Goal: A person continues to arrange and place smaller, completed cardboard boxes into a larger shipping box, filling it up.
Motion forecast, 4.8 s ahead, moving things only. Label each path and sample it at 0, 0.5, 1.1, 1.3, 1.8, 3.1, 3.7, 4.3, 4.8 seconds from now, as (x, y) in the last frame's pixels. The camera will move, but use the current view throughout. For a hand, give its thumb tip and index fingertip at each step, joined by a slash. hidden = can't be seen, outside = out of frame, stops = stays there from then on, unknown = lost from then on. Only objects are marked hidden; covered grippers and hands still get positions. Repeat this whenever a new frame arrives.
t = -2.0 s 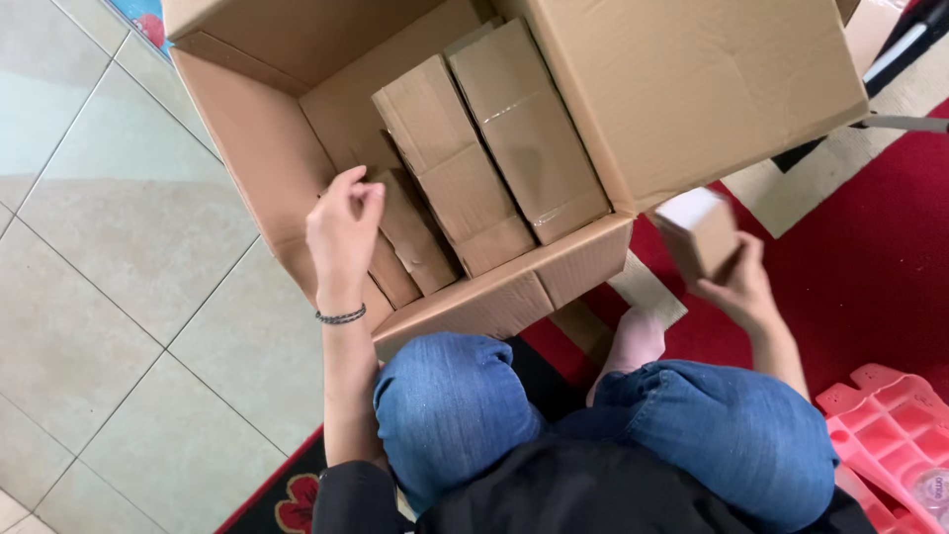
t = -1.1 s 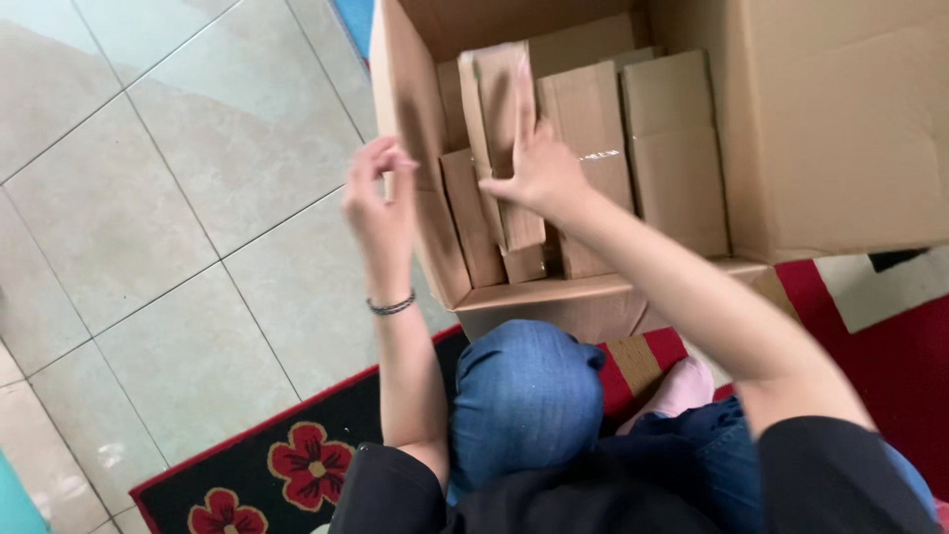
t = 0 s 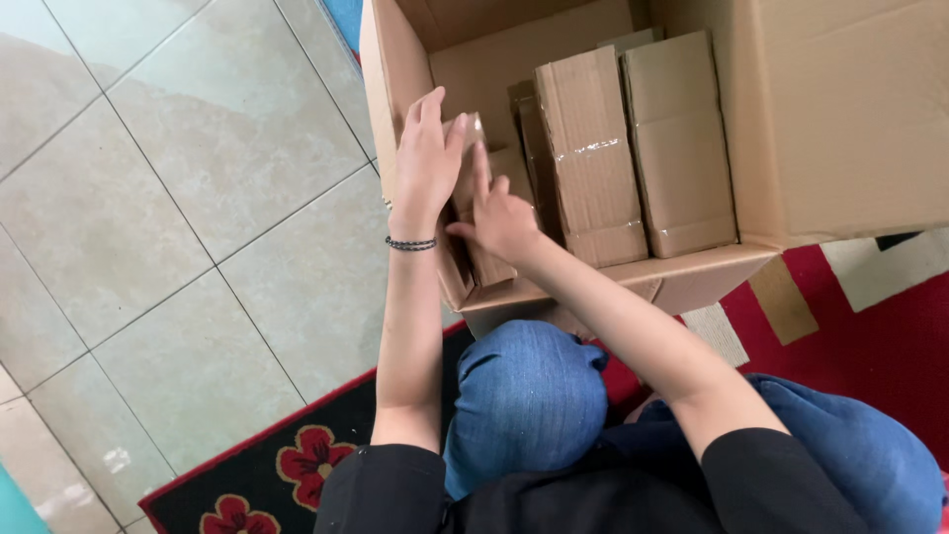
narrow cardboard box with white end: (477, 205) (475, 227) stops
wide taped cardboard box: hidden hidden hidden hidden hidden outside outside (533, 32) (543, 20)
left hand: (460, 117)/(439, 92) (473, 159)/(461, 139) (475, 170)/(464, 142) (496, 215)/(466, 119) (498, 142)/(492, 127) (621, 116)/(582, 64) (581, 19)/outside (544, 32)/outside outside/(572, 30)
right hand: (442, 232)/(482, 149) (475, 250)/(476, 171) (528, 209)/(499, 152) (519, 196)/(498, 156) outside outside (876, 128)/outside outside (921, 194)/outside

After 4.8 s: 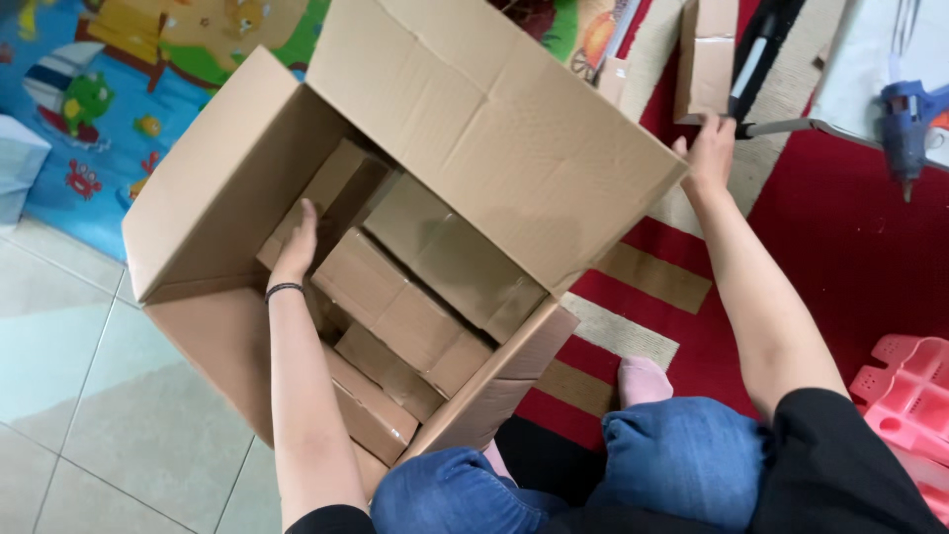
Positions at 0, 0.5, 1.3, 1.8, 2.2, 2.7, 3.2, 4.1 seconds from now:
wide taped cardboard box: (322, 205) (311, 214) (321, 207) (321, 207) (328, 200) (324, 212) (206, 322) (135, 434)
long narrow taped cardboard box: (707, 59) (723, 70) (714, 67) (408, 262) (439, 298) (458, 254) (433, 251) (449, 240)
cardboard box with torn tape patch: (390, 371) (390, 371) (390, 371) (390, 371) (390, 371) (390, 371) (390, 371) (368, 374)
left hand: (313, 191)/(318, 224) (359, 190)/(342, 210) (266, 238)/(260, 225) (192, 319)/(189, 301) (302, 255)/(278, 230) (310, 264)/(265, 232) (213, 384)/(184, 383) (198, 489)/(185, 468)
right hand: (682, 143)/(703, 118) (677, 125)/(739, 85) (690, 157)/(722, 129) (512, 303)/(495, 252) (521, 328)/(511, 275) (517, 297)/(521, 246) (472, 316)/(452, 259) (342, 372)/(331, 339)

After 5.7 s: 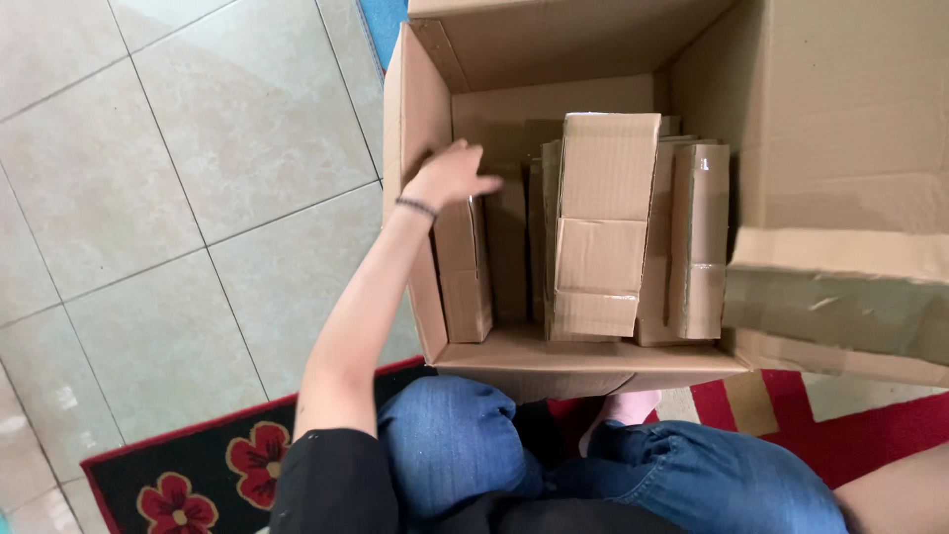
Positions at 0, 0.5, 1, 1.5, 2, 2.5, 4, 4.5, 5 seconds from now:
large open cardboard shipping box: (581, 193) (581, 193) (581, 193) (581, 193) (583, 197) (510, 163) (565, 174) stops
long narrow taped cardboard box: (700, 240) (700, 240) (700, 240) (700, 240) (700, 240) (700, 240) (700, 240) (700, 240) (596, 18)
cardboard box with torn tape patch: hidden hidden hidden (686, 269) (694, 265) (694, 265) (664, 6) (681, 52) outside
slim cardboard box with white end: hidden (511, 245) (514, 145) (531, 93) (439, 220) stops
left hand: (496, 183)/(483, 156) (515, 186)/(491, 169) (531, 104)/(489, 87) (539, 77)/(485, 27) (464, 52)/outside (326, 138)/(299, 110) (483, 185)/(461, 166) (498, 199)/(479, 166) (510, 57)/(548, 28)

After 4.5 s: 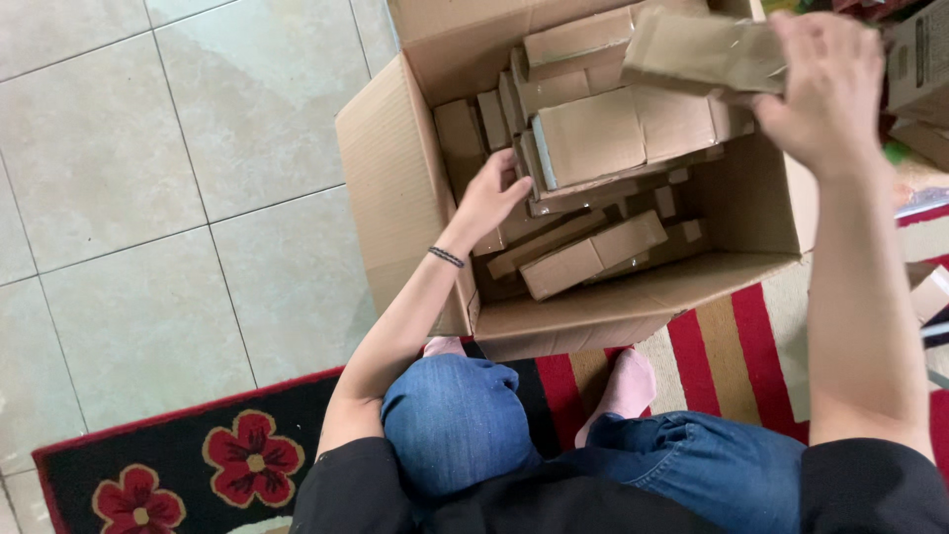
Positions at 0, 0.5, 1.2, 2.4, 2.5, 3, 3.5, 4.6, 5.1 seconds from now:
narrow cardboard box with white end: (593, 255) (593, 255) (593, 255) (669, 195) (660, 220) (686, 205) (619, 261) (559, 239) (464, 169)
long narrow taped cardboard box: (581, 39) (624, 31) (556, 126) (357, 161) (354, 155) (400, 168) (363, 159) (306, 248) (286, 284)
cardboard box with torn tape patch: (712, 53) outside (730, 333) stops
left hand: (531, 180)/(511, 151) (546, 56)/(583, 32) (493, 182)/(478, 120) (333, 229)/(286, 202) (331, 223)/(283, 197) (366, 238)/(318, 202) (343, 229)/(287, 199) (223, 253)/(172, 209) (167, 239)/(213, 216)
right hand: (764, 95)/(780, 16) outside (865, 282)/(921, 287) (725, 226)/(704, 155) (713, 246)/(697, 183) (741, 249)/(728, 180) (631, 279)/(635, 232) (552, 270)/(530, 206) (468, 196)/(495, 151)

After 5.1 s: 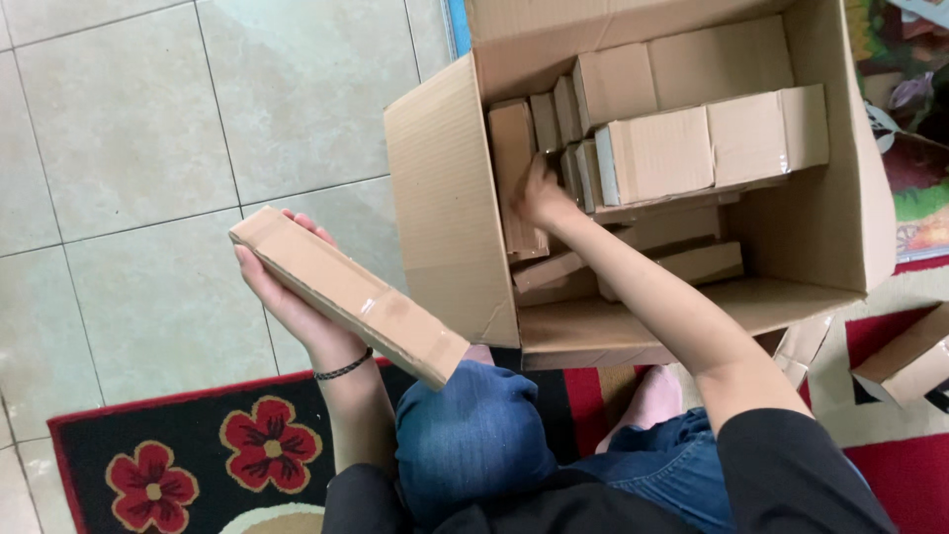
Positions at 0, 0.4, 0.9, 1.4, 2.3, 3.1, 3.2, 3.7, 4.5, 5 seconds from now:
narrow cardboard box with white end: (516, 178) (509, 164) (505, 160) (505, 160) (505, 160) (505, 160) (505, 160) hidden hidden hidden
wide taped cardboard box: (712, 144) (712, 144) (712, 144) (712, 144) (712, 144) (712, 144) (712, 144) (712, 144) (689, 260) (660, 249)
long narrow taped cardboard box: (350, 297) (364, 279) (366, 283) (380, 274) (404, 276) (383, 279) (383, 278) (421, 274) (420, 262) (426, 264)
thin flat cardboard box: (549, 270) (549, 270) (567, 270) (548, 163) (535, 147) stops
narrow brown cardboard box: (675, 268) (675, 268) (675, 268) (675, 268) (675, 268) (618, 265) (605, 258) (508, 161) (533, 148) (533, 148)
left hand: (236, 245)/(275, 219) (262, 233)/(305, 210) (265, 229)/(310, 206) (277, 227)/(317, 212) (314, 217)/(346, 199) (285, 225)/(329, 202) (289, 222)/(330, 200) (332, 210)/(373, 202) (332, 220)/(369, 205) (340, 215)/(377, 211)
right hand: (511, 203)/(542, 159) (520, 205)/(541, 162) (608, 273)/(591, 247) (554, 209)/(580, 181) (523, 188)/(547, 163) (646, 293)/(635, 243) (615, 293)/(621, 234) (499, 160)/(529, 130) (691, 307)/(646, 212) (637, 271)/(615, 230)

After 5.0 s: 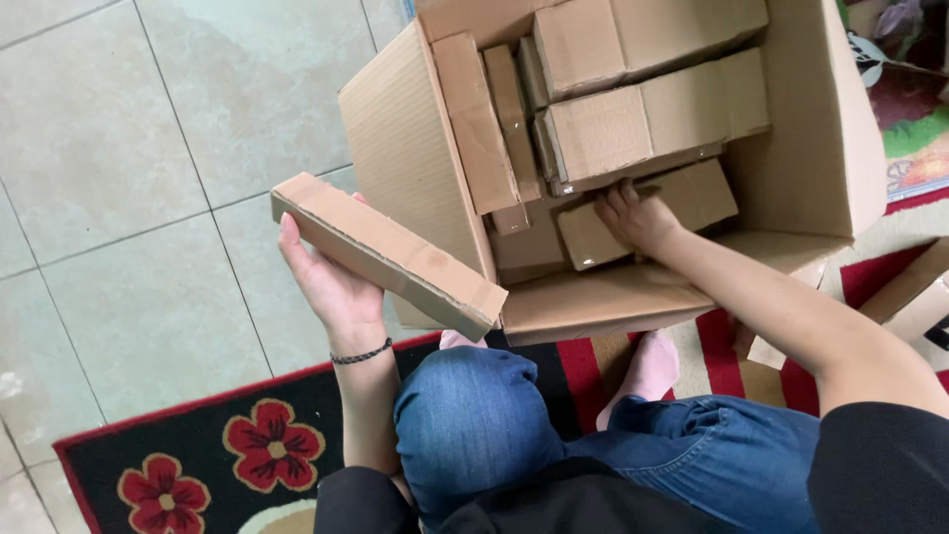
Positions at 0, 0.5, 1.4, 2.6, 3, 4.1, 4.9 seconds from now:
long narrow taped cardboard box: (389, 254) (391, 250) (555, 203) (531, 218) (526, 117) stops
cardboard box with torn tape patch: (767, 341) (767, 341) (767, 341) outside (892, 231) (673, 200) (524, 276)
left hand: (286, 210)/(331, 202) (286, 203)/(331, 192) (525, 157)/(502, 106) (510, 171)/(514, 127) (506, 39)/(504, 30) (528, 103)/(515, 70) (518, 309)/(516, 248)
right hand: (625, 238)/(599, 198) (587, 250)/(576, 207) outside (885, 331)/outside (849, 322)/(888, 253) (677, 269)/(699, 197) (544, 301)/(528, 247)

